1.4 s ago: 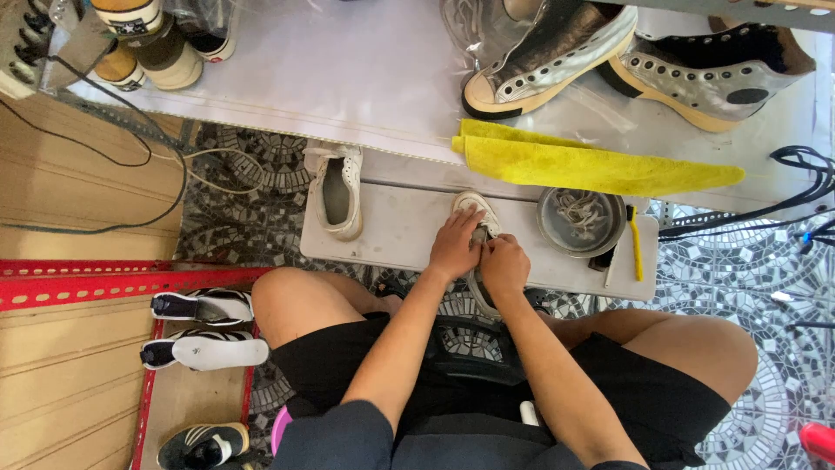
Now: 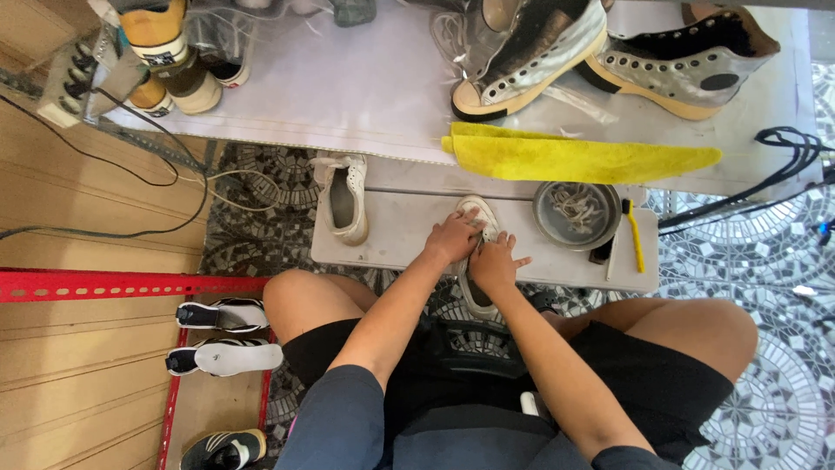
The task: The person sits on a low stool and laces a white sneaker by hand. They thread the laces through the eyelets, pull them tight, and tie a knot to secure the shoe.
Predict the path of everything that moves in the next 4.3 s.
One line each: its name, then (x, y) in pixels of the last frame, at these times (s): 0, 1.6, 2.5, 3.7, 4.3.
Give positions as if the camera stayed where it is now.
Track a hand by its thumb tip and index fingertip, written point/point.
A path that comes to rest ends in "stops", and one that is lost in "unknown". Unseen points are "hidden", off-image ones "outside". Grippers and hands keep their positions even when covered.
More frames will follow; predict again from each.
white sneaker: (478, 253) (482, 249) (485, 251) (485, 251) (485, 237)
white shoelace: (485, 231) (619, 296) (594, 269) (589, 241) (601, 235)
left hand: (476, 236)/(485, 224) (479, 244)/(467, 237) (567, 381)/(575, 375) unknown
right hand: (476, 251)/(482, 254) (824, 401)/(813, 364) unknown

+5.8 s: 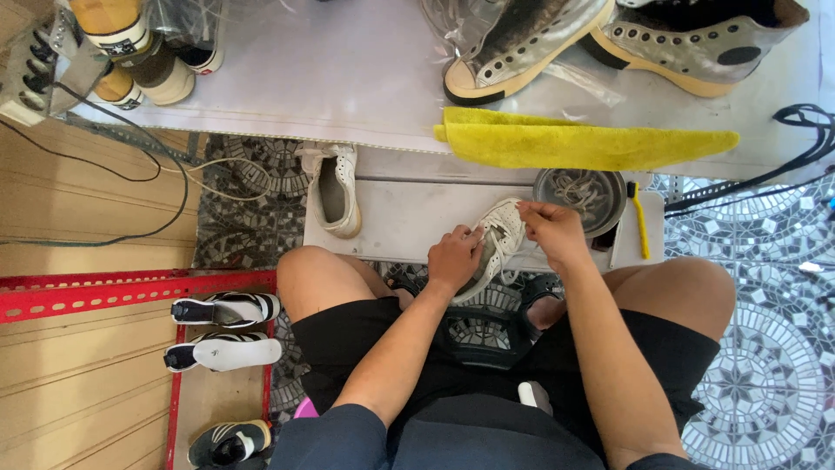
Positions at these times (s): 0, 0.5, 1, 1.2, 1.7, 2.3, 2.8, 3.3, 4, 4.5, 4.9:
white sneaker: (491, 245) (478, 249) (478, 251) (477, 253) (475, 254) (477, 253) (480, 254) stops
white shoelace: (502, 228) (489, 234) (483, 227) stops
left hand: (479, 245)/(482, 231) (467, 227)/(473, 222) (467, 225)/(474, 222) (465, 227)/(473, 223) (463, 230)/(473, 223) (466, 229)/(472, 223) (473, 223)/(475, 221) (472, 222)/(470, 226) stops
right hand: (519, 208)/(520, 206) (490, 228)/(491, 227) (488, 225)/(489, 225) (487, 225)/(490, 226) (481, 229)/(483, 228) (480, 229)/(480, 229) (485, 227)/(483, 226) (482, 227)/(483, 226) stops

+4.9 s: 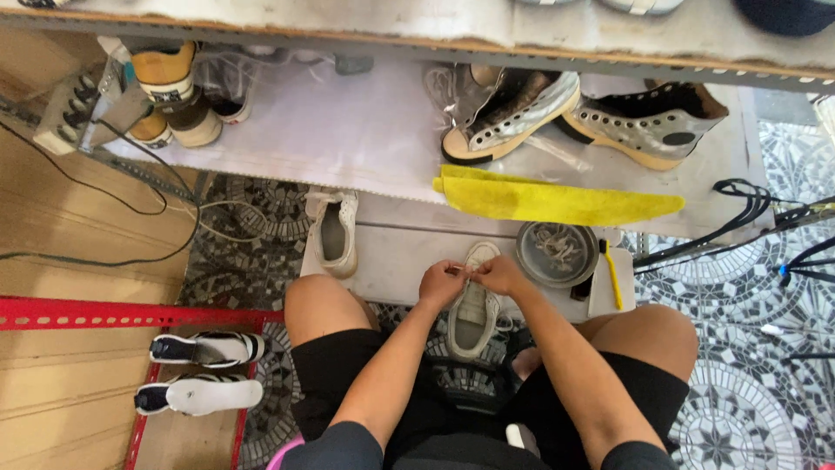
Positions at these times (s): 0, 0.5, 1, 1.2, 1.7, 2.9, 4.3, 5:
white shoelace: (472, 274) (483, 277) (509, 266) (514, 270) (519, 259) (504, 255) (491, 251) (496, 249)
left hand: (465, 269)/(462, 273) (460, 273)/(460, 276) (460, 265)/(457, 271) (458, 265)/(455, 270) (442, 264)/(442, 267) (441, 271)/(444, 279) (449, 277)/(447, 285) (455, 270)/(454, 270)
right hand: (473, 276)/(478, 278) (489, 276)/(496, 282) (554, 245)/(553, 256) (570, 244)/(565, 254) (586, 236)/(592, 240) (552, 218)/(550, 215) (534, 208)/(528, 228) (545, 214)/(545, 204)

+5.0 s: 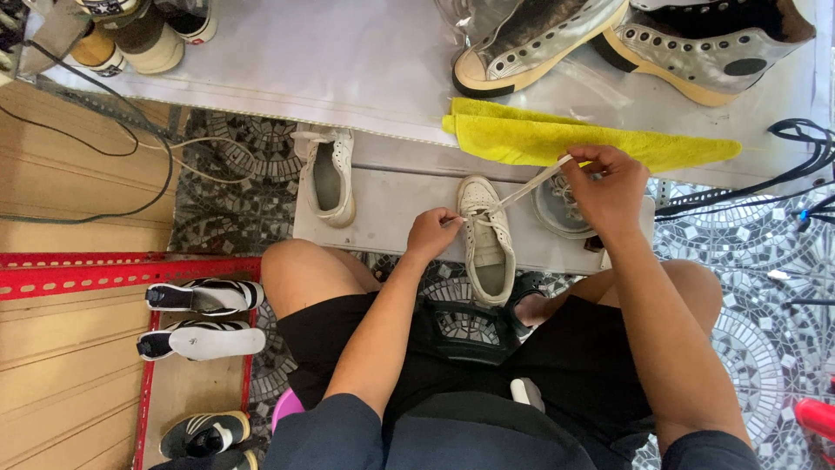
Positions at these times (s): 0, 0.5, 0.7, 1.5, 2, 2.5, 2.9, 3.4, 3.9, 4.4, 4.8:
white shoelace: (509, 200) (511, 201) (511, 200) (508, 203) (501, 197) (475, 202) (480, 210) (477, 204) (483, 215) stops
left hand: (461, 221)/(459, 221) (457, 223)/(455, 228) (455, 221)/(455, 228) (454, 221)/(458, 229) (454, 221)/(453, 227) (482, 212)/(479, 208) (479, 217)/(474, 218) (469, 205)/(472, 209) (481, 224)/(476, 217) (470, 216)/(467, 215) (465, 215)/(465, 216)
right hand: (571, 162)/(572, 150) (575, 164)/(576, 152) (569, 168)/(569, 157) (548, 168)/(555, 189) (530, 173)/(529, 176) (490, 187)/(490, 185) (495, 210)/(494, 205) (481, 211)/(483, 214) (487, 203)/(497, 213) (502, 203)/(507, 209) (507, 205)/(512, 212)

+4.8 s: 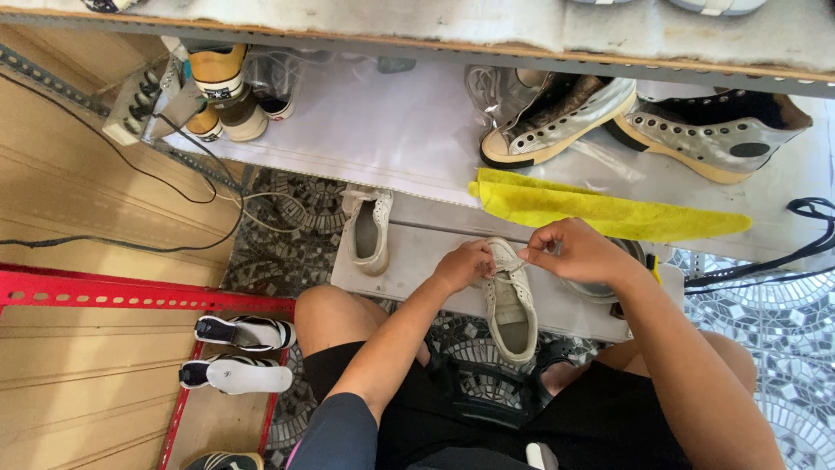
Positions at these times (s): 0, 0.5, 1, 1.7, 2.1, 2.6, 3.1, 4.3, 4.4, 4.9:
white shoelace: (509, 265) (514, 265) (512, 261) (516, 255) (519, 258) (529, 265) (530, 269) (467, 258) (459, 259) (418, 266)
left hand: (491, 271)/(490, 272) (491, 272)/(494, 276) (499, 277)/(496, 273) (505, 261)/(503, 256) (494, 268)/(491, 272) (480, 261)/(483, 269) (498, 272)/(490, 280) (407, 238)/(415, 243) (391, 233)/(393, 242) (298, 262)/(280, 292)
right hand: (525, 259)/(529, 267) (530, 239)/(533, 247) (530, 238)/(535, 244) (531, 229)/(536, 235) (534, 228)/(539, 236) (553, 229)/(554, 236) (546, 244)/(547, 253) (519, 302)/(523, 293) stops

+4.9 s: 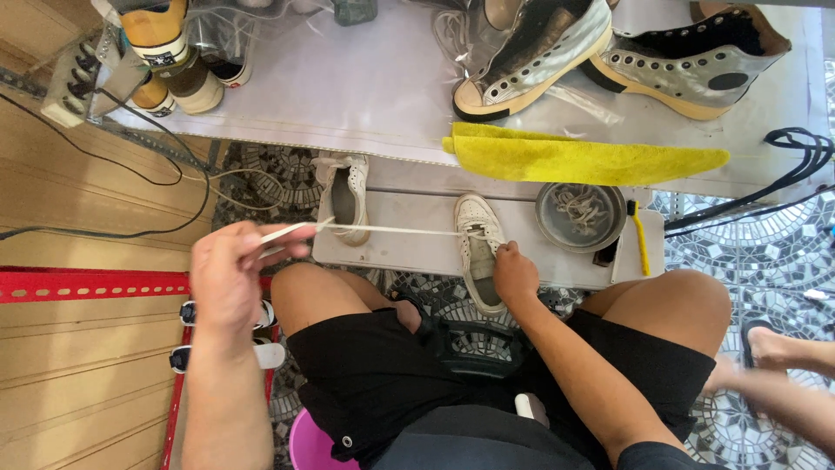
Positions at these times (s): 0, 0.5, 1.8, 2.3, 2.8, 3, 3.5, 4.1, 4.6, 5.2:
white shoelace: (391, 230) (377, 267) (443, 248) (465, 237) (477, 238) (487, 241) (488, 243) (488, 245) (490, 241) (489, 233)
left hand: (262, 235)/(247, 268) (295, 296)/(285, 322) (463, 231)/(460, 239) (463, 241)/(458, 248) (477, 248)/(463, 235) (478, 257)/(466, 235) (462, 241)/(473, 225) (480, 235)/(486, 228) stops
right hand: (503, 264)/(505, 257) (491, 255)/(508, 252) (481, 236)/(483, 227) (485, 229)/(491, 222) (503, 247)/(510, 257) (507, 248)/(510, 257) (482, 259)/(493, 263) (479, 257)/(483, 262) (497, 236)/(495, 236) (497, 228)/(501, 232)

